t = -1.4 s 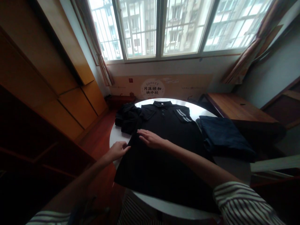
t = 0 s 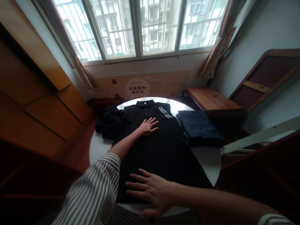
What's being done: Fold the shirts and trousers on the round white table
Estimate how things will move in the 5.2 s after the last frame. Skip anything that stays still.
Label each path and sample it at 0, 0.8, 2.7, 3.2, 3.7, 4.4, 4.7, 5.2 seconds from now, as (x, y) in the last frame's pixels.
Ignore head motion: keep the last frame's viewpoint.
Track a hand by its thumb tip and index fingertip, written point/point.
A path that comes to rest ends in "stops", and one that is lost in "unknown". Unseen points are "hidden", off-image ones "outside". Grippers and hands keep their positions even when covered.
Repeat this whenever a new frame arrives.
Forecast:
black polo shirt with white sleeve stripes: (151, 142) (151, 142) (166, 139) (165, 141) (170, 140) (166, 140) (165, 142) (165, 139)
left hand: (158, 129)/(158, 122) (117, 168)/(119, 157) (210, 209)/(207, 208) (211, 209)/(214, 211) (209, 220)/outside (158, 97)/(157, 95) (157, 100)/(157, 99) (156, 100)/(160, 97)
right hand: (142, 220)/(125, 196) (145, 198)/(135, 187) (164, 100)/(164, 100) (158, 97)/(158, 96) (169, 100)/(169, 100) (165, 103)/(165, 99) stops

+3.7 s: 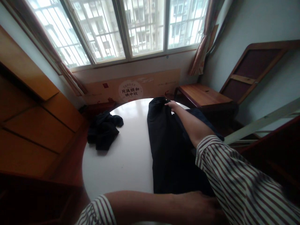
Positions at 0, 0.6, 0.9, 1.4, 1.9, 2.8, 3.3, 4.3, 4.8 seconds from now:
black polo shirt with white sleeve stripes: (169, 144) (165, 144) (164, 145) (164, 143) (163, 143) (166, 144) (167, 150) (160, 149) (159, 150)
left hand: outside (152, 99)/(151, 96) (152, 102)/(151, 100) (151, 102)/(154, 99) unknown
right hand: (163, 101)/(164, 101) (160, 105)/(159, 101) (159, 105)/(158, 100) (159, 104)/(158, 100) (160, 110)/(161, 108) (175, 124)/(175, 126) (197, 172)/(198, 180) (153, 123)/(153, 117) (154, 124)/(153, 119)

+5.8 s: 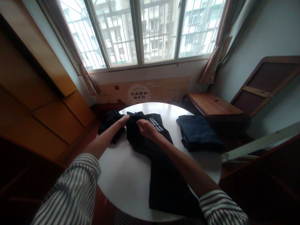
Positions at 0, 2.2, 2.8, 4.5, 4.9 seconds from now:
black polo shirt with white sleeve stripes: (162, 156) (160, 141) (161, 147) (148, 153) (145, 152)
left hand: (136, 116)/(135, 117) (131, 96)/(130, 93) (148, 151)/(144, 157) (130, 138)/(129, 140) (127, 218)/(138, 203)
right hand: (138, 127)/(138, 126) (164, 100)/(164, 101) (188, 174)/(185, 162) (138, 214)/(138, 193) (175, 204)/(167, 194)

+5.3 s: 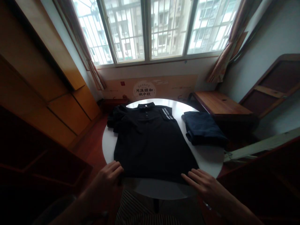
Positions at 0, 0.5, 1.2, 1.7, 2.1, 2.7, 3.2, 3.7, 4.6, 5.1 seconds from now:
black polo shirt with white sleeve stripes: (150, 141) (151, 144) (152, 141) (156, 140) (154, 139) stops
left hand: (114, 174)/(122, 177) (129, 154)/(133, 157) (151, 114)/(148, 111) (154, 111)/(153, 108) (139, 107)/(136, 105) unknown
right hand: (193, 179)/(181, 175) (173, 134)/(175, 136) (166, 109)/(168, 108) (175, 103)/(176, 101) (158, 123)/(157, 120) (139, 179)/(140, 174) (138, 184)/(140, 180) (140, 188)/(142, 182) (168, 109)/(170, 112) (177, 105)/(178, 105)

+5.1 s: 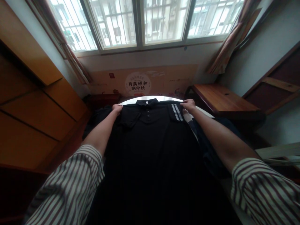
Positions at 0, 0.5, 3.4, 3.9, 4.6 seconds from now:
black polo shirt with white sleeve stripes: (151, 149) (151, 157) (174, 156) (181, 165) (178, 168)
left hand: (123, 107)/(122, 107) (120, 113)/(120, 113) unknown
right hand: (180, 104)/(181, 105) (168, 130)/(168, 129) (179, 104)/(182, 99) (210, 190)/(220, 197) (204, 191)/(207, 194)

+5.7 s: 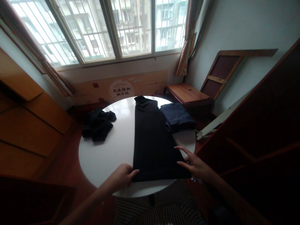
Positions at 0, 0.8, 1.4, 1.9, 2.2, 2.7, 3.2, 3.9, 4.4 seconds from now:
black polo shirt with white sleeve stripes: (152, 137) (151, 136) (151, 136) (147, 137) (146, 137) (145, 135) stops
left hand: (141, 170)/(132, 180) (140, 161)/(147, 150) (135, 110)/(134, 110) (129, 105)/(128, 104) (128, 108)/(126, 106) (158, 149)/(160, 136) (158, 195)/(171, 178) (137, 191)/(142, 186) (126, 167)/(134, 164)

